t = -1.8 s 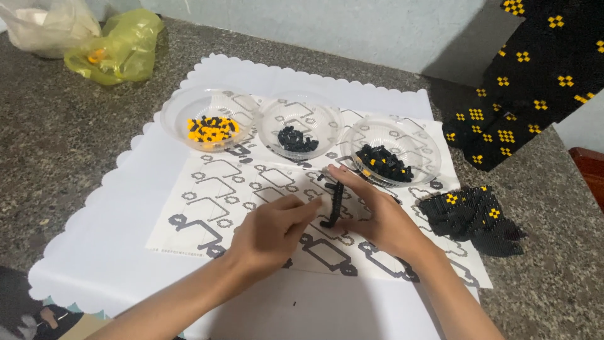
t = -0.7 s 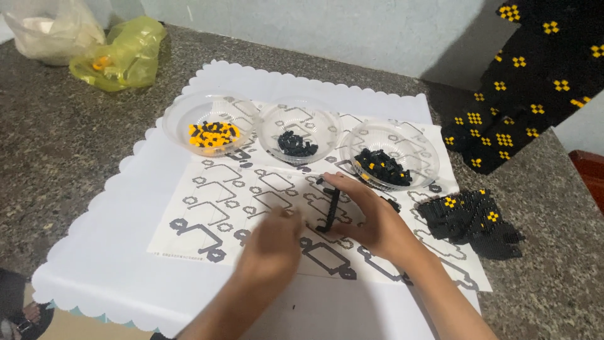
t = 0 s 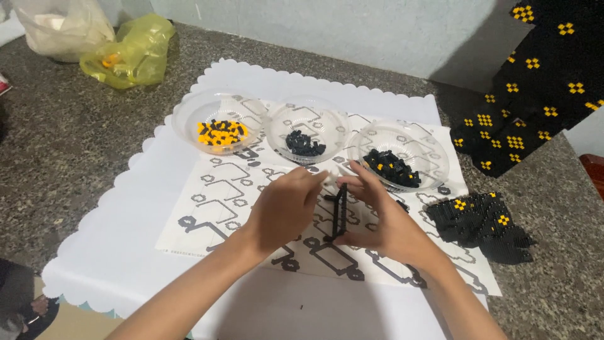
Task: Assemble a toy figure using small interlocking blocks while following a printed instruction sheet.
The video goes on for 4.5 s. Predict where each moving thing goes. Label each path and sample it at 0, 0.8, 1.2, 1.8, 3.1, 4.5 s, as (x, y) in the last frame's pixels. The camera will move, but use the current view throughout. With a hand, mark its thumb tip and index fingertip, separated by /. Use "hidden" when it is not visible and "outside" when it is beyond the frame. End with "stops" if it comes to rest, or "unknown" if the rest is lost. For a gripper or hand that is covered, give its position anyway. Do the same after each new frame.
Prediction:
small white block separator tool: (329, 178) (325, 184) (323, 176) (325, 179) (318, 177) (321, 189)
left hand: (316, 179)/(319, 180) (316, 182)/(316, 192) (313, 172)/(312, 192) (315, 180)/(315, 194) (318, 177)/(324, 175) (314, 198)/(322, 197)
right hand: (339, 248)/(350, 161) (336, 250)/(340, 182) (336, 247)/(341, 181) (339, 249)/(342, 177) (329, 230)/(335, 176) (331, 247)/(337, 179)

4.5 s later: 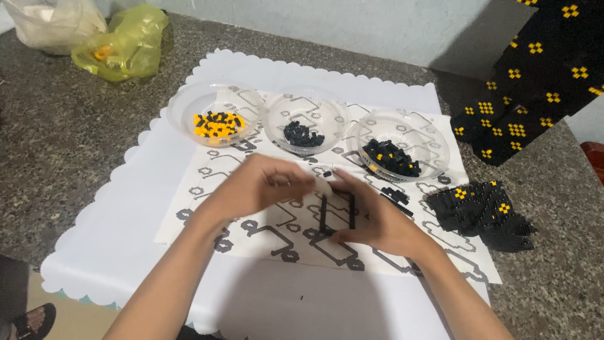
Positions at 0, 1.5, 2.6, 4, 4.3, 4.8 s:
black rectangular block frame: (338, 212) (333, 181) (337, 185) (344, 222) (367, 225) (367, 225)
left hand: (312, 192)/(320, 191) (303, 167)/(312, 168) (309, 170)/(313, 171) (320, 209)/(324, 205) (329, 217)/(330, 212) (332, 215)/(337, 211)
right hand: (330, 241)/(335, 172) (363, 180)/(352, 175) (370, 179)/(356, 175) (370, 213)/(367, 199) (433, 166)/(425, 156) (389, 170)/(386, 158)

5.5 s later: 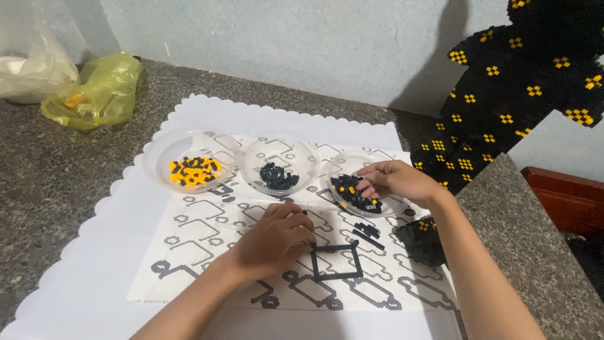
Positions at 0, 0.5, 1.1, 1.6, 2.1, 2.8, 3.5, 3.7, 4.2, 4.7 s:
black rectangular block frame: (336, 262) (336, 262) (336, 262) (336, 262) (336, 262) (336, 262) (336, 262) (325, 250) stops
small white block separator tool: hidden hidden hidden hidden hidden hidden (314, 216) (313, 219) (312, 227) (311, 233)
left hand: (309, 249)/(313, 243) (311, 248)/(315, 243) (312, 247)/(308, 242) (307, 239)/(305, 237) (307, 236)/(305, 235) (312, 228)/(318, 219) (308, 219)/(311, 220) (300, 216)/(304, 216) (306, 232)/(311, 230) (304, 234)/(310, 231)
right hand: (369, 176)/(358, 175) (369, 196)/(361, 188) (368, 190)/(362, 186) (365, 198)/(358, 186) (370, 186)/(358, 180) (339, 227)/(337, 203) (324, 230)/(316, 213) (323, 236)/(318, 222) (322, 242)/(318, 226) (322, 243)/(317, 228)

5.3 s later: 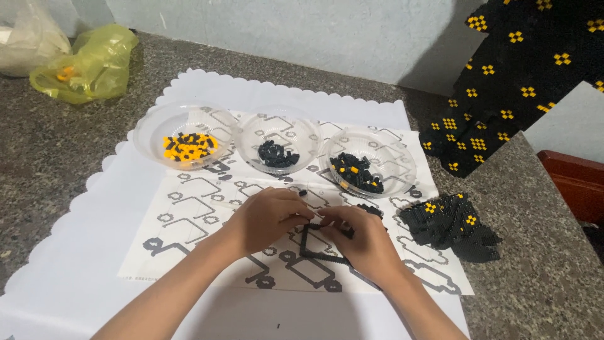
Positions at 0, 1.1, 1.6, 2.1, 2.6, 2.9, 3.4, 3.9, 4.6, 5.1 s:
black rectangular block frame: (326, 243) (327, 244) (325, 242) (325, 243) (325, 240) (328, 239) (328, 243) (327, 241) (330, 237) (333, 258)
small white block separator tool: hidden hidden hidden hidden hidden (285, 214) (312, 208) (310, 207) hidden hidden
left hand: (306, 218)/(311, 218) (307, 223)/(313, 221) (309, 216)/(314, 216) (307, 221)/(309, 221) (306, 217)/(311, 217) (272, 222)/(282, 210) (301, 210)/(305, 209) (303, 212)/(307, 212) (309, 228)/(315, 207) (315, 243)/(318, 246)
right hand: (323, 231)/(318, 215) (322, 231)/(313, 210) (317, 230)/(314, 207) (319, 230)/(314, 207) (317, 229)/(315, 205) (319, 230)/(316, 203) (313, 229)/(313, 199) (313, 228)/(313, 201) (320, 222)/(317, 201) (339, 221)/(331, 214)

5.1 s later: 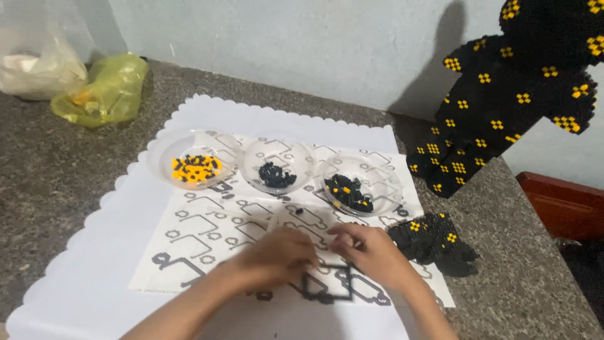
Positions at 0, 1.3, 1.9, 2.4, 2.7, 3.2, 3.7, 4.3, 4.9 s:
black rectangular block frame: (327, 281) (307, 268) (307, 268) (307, 268) (312, 279) (302, 272) (282, 257) stops
large black and yellow block bear figure: (501, 99) (510, 100) (573, 69) (591, 86) (535, 114) (430, 136) (447, 125) (402, 166) (398, 172)
left hand: (310, 267)/(313, 270) (301, 236)/(300, 230) (295, 226)/(298, 214) (328, 261)/(327, 221) (329, 304)/(335, 250) (323, 233)/(302, 150) (366, 169)/(351, 101) (338, 210)/(331, 155) (338, 210)/(323, 162)
right hand: (333, 246)/(326, 238) (501, 124)/(545, 120) (556, 104)/(595, 96) (598, 127)/outside (510, 179)/(547, 140) (424, 207)/(466, 180) (440, 194)/(452, 152) (400, 231)/(412, 187) (390, 227)/(400, 186)

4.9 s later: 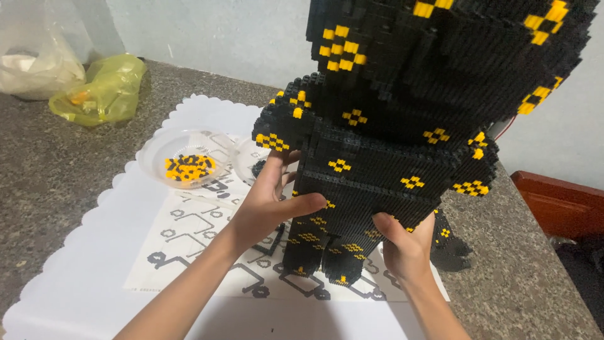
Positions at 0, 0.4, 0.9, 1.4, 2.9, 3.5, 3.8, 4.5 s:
large black and yellow block bear figure: (382, 161) (385, 155) (387, 152) (383, 151) (392, 156) (404, 150) stops
left hand: (323, 197)/(311, 153) (316, 249)/(308, 149) (328, 227)/(320, 155) (323, 221)/(320, 158) (390, 49)/outside (314, 79)/outside (348, 97)/(308, 51) (368, 136)/(355, 87)
right hand: (376, 214)/(386, 176) (376, 243)/(395, 186) (361, 237)/(369, 194) (357, 235)/(363, 211) (573, 79)/outside (541, 125)/outside (454, 140)/(522, 89) (420, 183)/(532, 122)

